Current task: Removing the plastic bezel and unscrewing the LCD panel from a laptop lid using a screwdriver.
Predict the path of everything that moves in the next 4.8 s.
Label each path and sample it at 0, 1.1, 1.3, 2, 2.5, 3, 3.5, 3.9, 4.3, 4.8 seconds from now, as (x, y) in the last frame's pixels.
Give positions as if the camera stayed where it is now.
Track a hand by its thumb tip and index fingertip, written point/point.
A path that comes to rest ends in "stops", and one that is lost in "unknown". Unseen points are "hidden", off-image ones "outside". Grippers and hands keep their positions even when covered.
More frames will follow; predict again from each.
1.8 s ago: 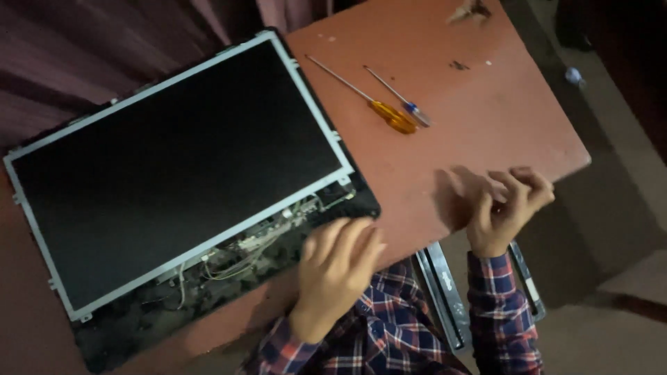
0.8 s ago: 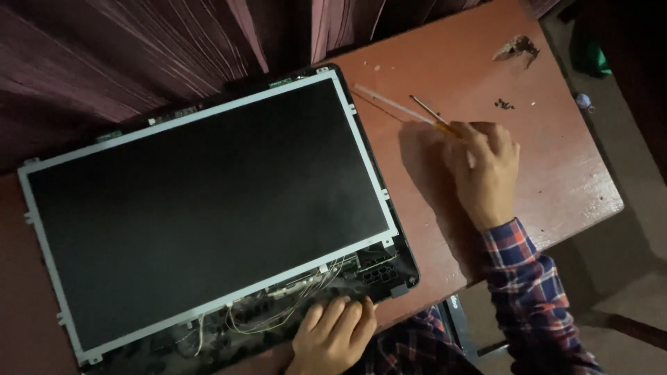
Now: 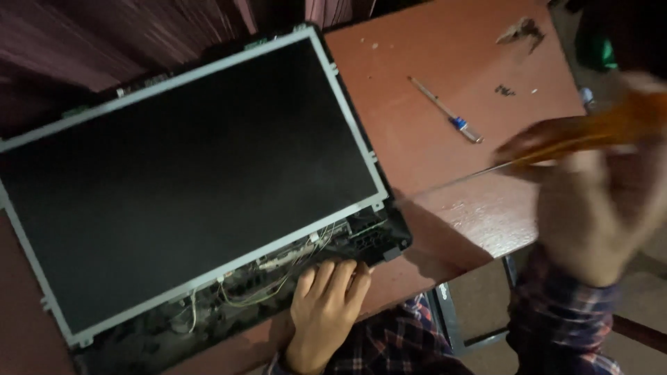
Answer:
orange-handled screwdriver: (542, 153) (475, 155) (477, 154) (446, 212) (425, 204) (423, 220) (429, 213) (433, 209) (420, 171) hidden
left hand: (364, 266)/(362, 274) (362, 265)/(362, 277) (363, 265)/(363, 275) (364, 262)/(367, 267) (420, 235)/(475, 205) (482, 235)/(518, 202) (493, 233)/(479, 193) (433, 291)/(393, 276) (379, 266)/(392, 270) (479, 236)/(590, 232)
right hand: (575, 142)/(619, 77) (473, 166)/(496, 102) (475, 165)/(500, 100) (441, 222)/(422, 198) (435, 208)/(413, 186) (483, 228)/(418, 193) (430, 239)/(435, 221) (441, 231)/(414, 236) (432, 227)/(405, 223) (438, 202)/(438, 203)

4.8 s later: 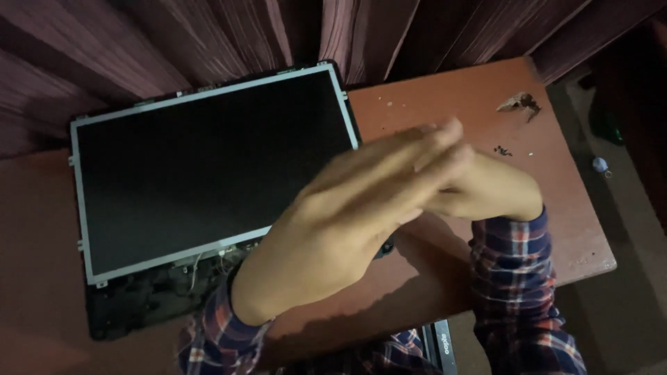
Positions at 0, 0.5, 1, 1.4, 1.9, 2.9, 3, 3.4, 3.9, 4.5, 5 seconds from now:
orange-handled screwdriver: hidden hidden hidden (401, 183) (395, 185) (382, 189) (384, 191) (406, 199) (387, 189) (384, 194) (391, 187)
left hand: (416, 198)/(452, 159) (429, 186)/(433, 154) (407, 198)/(433, 167) (444, 209)/(403, 160) (422, 202)/(430, 180) (417, 208)/(382, 176) (423, 220)/(379, 177) (403, 197)/(420, 177) (422, 221)/(409, 155) (415, 209)/(383, 179) (399, 203)/(427, 194)
right hand: (408, 197)/(409, 200) (390, 205)/(381, 181) (403, 207)/(376, 182) (397, 214)/(399, 195) (399, 216)/(420, 215) (383, 233)/(386, 185) (384, 215)/(384, 184) (403, 206)/(405, 212) (385, 211)/(385, 188) (389, 211)/(386, 147) (407, 214)/(399, 161)

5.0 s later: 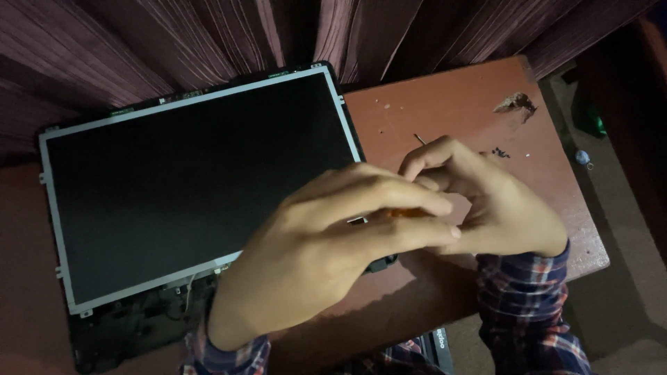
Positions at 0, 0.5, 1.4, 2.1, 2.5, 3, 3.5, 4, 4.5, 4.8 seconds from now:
left hand: (416, 235)/(452, 232) (452, 247)/(423, 195) (407, 212)/(450, 194) (412, 219)/(447, 171) (432, 221)/(402, 189) (417, 221)/(431, 195) (433, 237)/(446, 173) (446, 242)/(414, 196) (414, 210)/(460, 196) (443, 226)/(416, 191)
right hand: (419, 238)/(408, 181) (411, 243)/(414, 171) (420, 228)/(415, 145) (415, 221)/(424, 143) (394, 227)/(408, 158) (410, 226)/(412, 172) (391, 229)/(394, 201) (395, 247)/(393, 223) (410, 222)/(451, 233) (396, 231)/(404, 197)

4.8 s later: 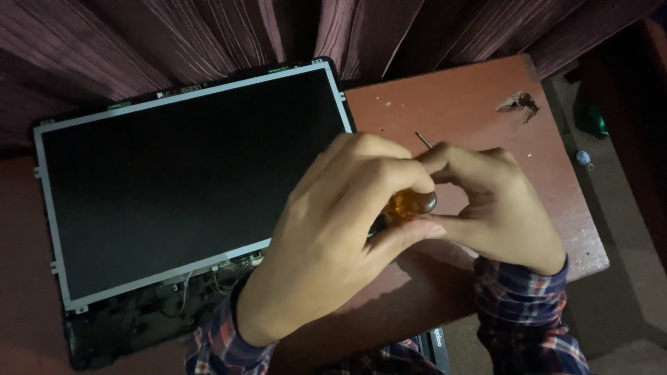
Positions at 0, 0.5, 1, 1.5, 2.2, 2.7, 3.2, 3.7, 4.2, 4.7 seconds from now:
orange-handled screwdriver: (404, 204) (403, 217) (409, 193) (420, 191) (419, 178) (430, 184) (430, 189) (433, 189) (602, 147) (603, 86)
left hand: (447, 225)/(421, 189) (435, 225)/(428, 202) (414, 224)/(398, 167) (358, 227)/(361, 208) (360, 231)/(365, 218) (365, 228)/(365, 219) (357, 219)/(362, 216) (361, 221)/(360, 209) (353, 207)/(358, 212) (386, 217)/(388, 222)
right hand: (399, 229)/(407, 195) (396, 235)/(400, 201) (402, 225)/(399, 189) (414, 220)/(419, 151) (420, 185)/(418, 146) (440, 193)/(447, 142) (441, 200)/(445, 152) (444, 202)/(443, 153) (665, 141)/(637, 129) (606, 96)/(638, 108)

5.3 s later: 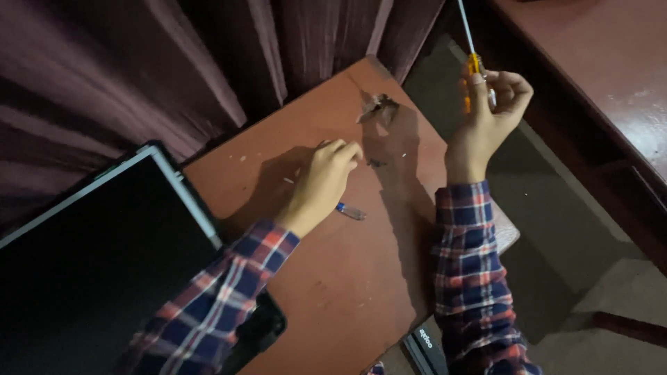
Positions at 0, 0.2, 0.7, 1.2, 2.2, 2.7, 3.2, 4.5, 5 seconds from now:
orange-handled screwdriver: (474, 67) (479, 60) (477, 61) (455, 85) (220, 183) (205, 188) (206, 188) (212, 231) (201, 260)
laptop lid with LCD panel: (89, 307) (89, 307) (89, 307) (89, 307) (82, 321) stops
left hand: (350, 162)/(356, 163) (363, 153)/(371, 148) (366, 161)/(371, 151) (242, 234)/(231, 209) (241, 333)/(199, 276) (240, 339)/(188, 277) (237, 333)/(191, 278) (240, 325)/(194, 271) (242, 327)/(192, 275)
right hand: (479, 77)/(499, 83) (483, 71)/(505, 74) (481, 67)/(511, 69) (465, 93)/(497, 91) (224, 185)/(223, 134) (209, 195)/(200, 152) (213, 199)/(203, 151) (222, 263)/(201, 211) (205, 272)/(180, 257)

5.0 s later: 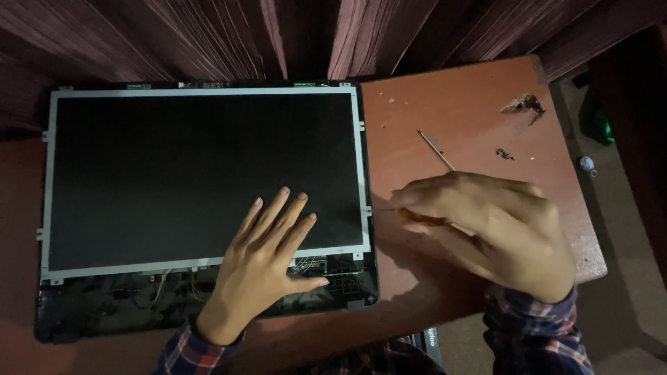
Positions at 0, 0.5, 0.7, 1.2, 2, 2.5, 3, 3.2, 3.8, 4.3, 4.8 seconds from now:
orange-handled screwdriver: (416, 216) (423, 206) (422, 204) (419, 199) (413, 191) (414, 201) (415, 212) (415, 211) (414, 207) (407, 206) (402, 206)
left hand: (329, 280)/(313, 213) (355, 261)/(345, 212) (414, 210)/(476, 197) (487, 225)/(451, 205) (453, 210)/(433, 174) (433, 220)/(469, 194) (461, 241)/(425, 197) (439, 228)/(477, 197) (456, 228)/(422, 193) (431, 222)/(470, 197) (451, 238)/(415, 192)
right hand: (402, 227)/(408, 205) (427, 230)/(411, 193) (428, 213)/(417, 166) (409, 228)/(410, 203) (405, 234)/(406, 181) (412, 219)/(399, 200) (423, 251)/(413, 195) (428, 218)/(427, 196) (420, 237)/(400, 190) (426, 219)/(426, 221) (407, 234)/(414, 202)

